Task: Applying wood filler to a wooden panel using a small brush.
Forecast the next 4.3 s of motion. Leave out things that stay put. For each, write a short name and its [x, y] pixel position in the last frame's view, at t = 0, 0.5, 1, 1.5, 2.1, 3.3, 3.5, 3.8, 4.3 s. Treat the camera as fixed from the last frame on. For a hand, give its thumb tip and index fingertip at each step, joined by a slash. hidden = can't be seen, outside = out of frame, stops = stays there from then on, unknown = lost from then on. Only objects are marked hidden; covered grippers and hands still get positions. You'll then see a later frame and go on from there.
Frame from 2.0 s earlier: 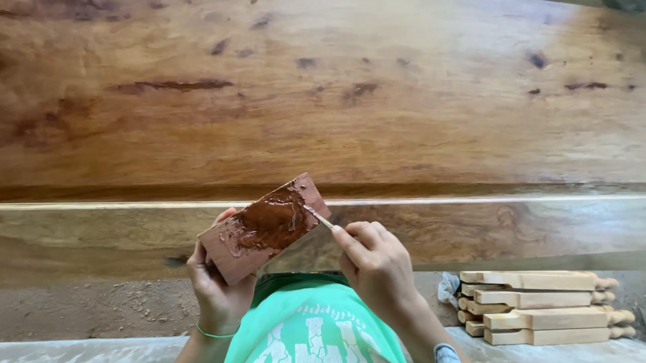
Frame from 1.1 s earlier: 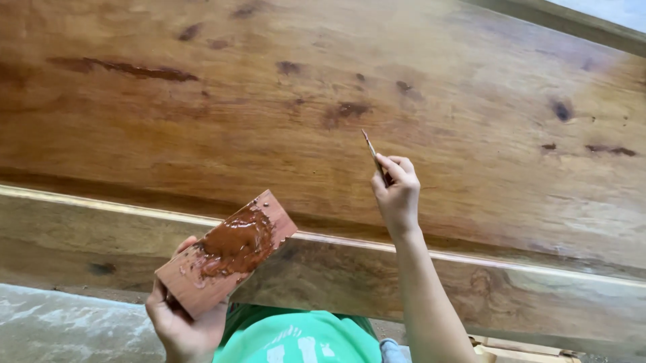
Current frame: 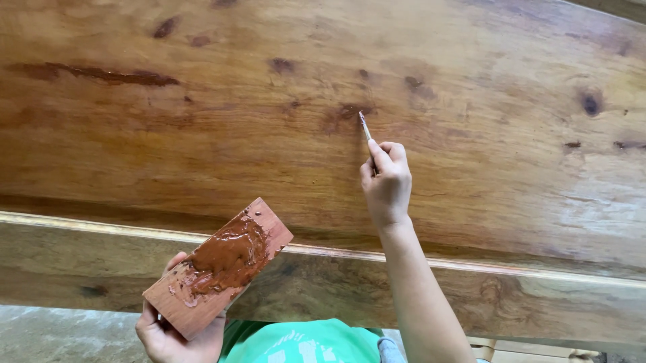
wooden block with brown filler: [218, 266] [218, 265] [217, 266] [217, 264] [215, 266] [215, 266] [215, 267] [216, 266] [201, 263]
small thin wooden brush: [368, 138] [367, 141] [365, 138] [366, 139] [368, 138] [347, 147] [357, 143] [350, 146] [399, 149]
left hand: [156, 293]/[181, 254] [160, 290]/[183, 252] [157, 293]/[180, 253] [155, 293]/[181, 252] [153, 294]/[179, 252] [153, 297]/[180, 254] [154, 297]/[180, 255] [155, 297]/[181, 254] [138, 300]/[162, 255]
right hand: [370, 163]/[370, 141] [368, 165]/[367, 144] [369, 162]/[368, 141] [368, 162]/[368, 144] [368, 160]/[369, 142] [351, 170]/[350, 151] [356, 168]/[357, 149] [352, 173]/[352, 153] [398, 173]/[402, 155]

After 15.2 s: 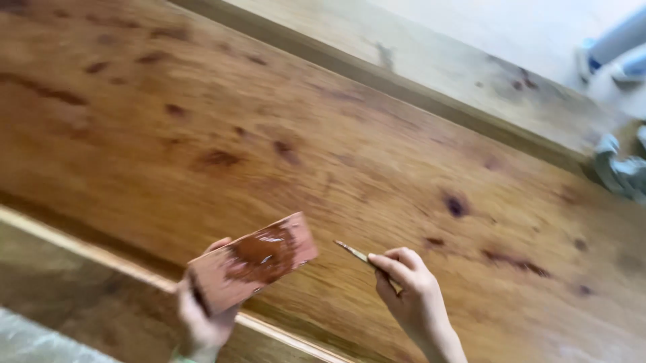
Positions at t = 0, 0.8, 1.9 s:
wooden block with brown filler: [252, 262] [214, 287] [216, 279]
small thin wooden brush: [361, 256] [301, 264] [271, 273]
left hand: [189, 273]/[226, 242] [146, 307]/[180, 268] [151, 298]/[180, 262]
right hand: [379, 275]/[373, 258] [325, 275]/[309, 261] [296, 277]/[280, 270]

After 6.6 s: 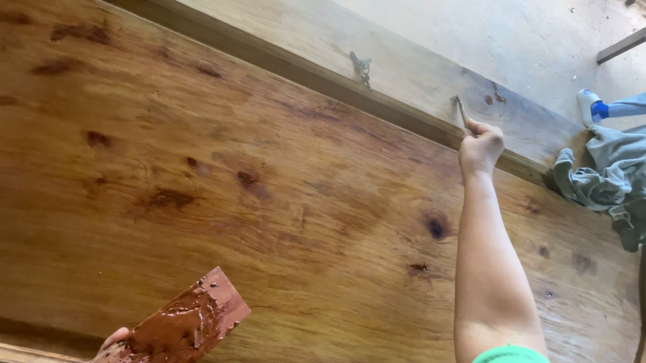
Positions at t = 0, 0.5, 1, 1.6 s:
small thin wooden brush: [464, 116] [470, 128] [401, 285] [393, 355]
right hand: [463, 134]/[467, 122] [469, 137]/[476, 130] [412, 288]/[398, 268] [381, 361]/[380, 360]

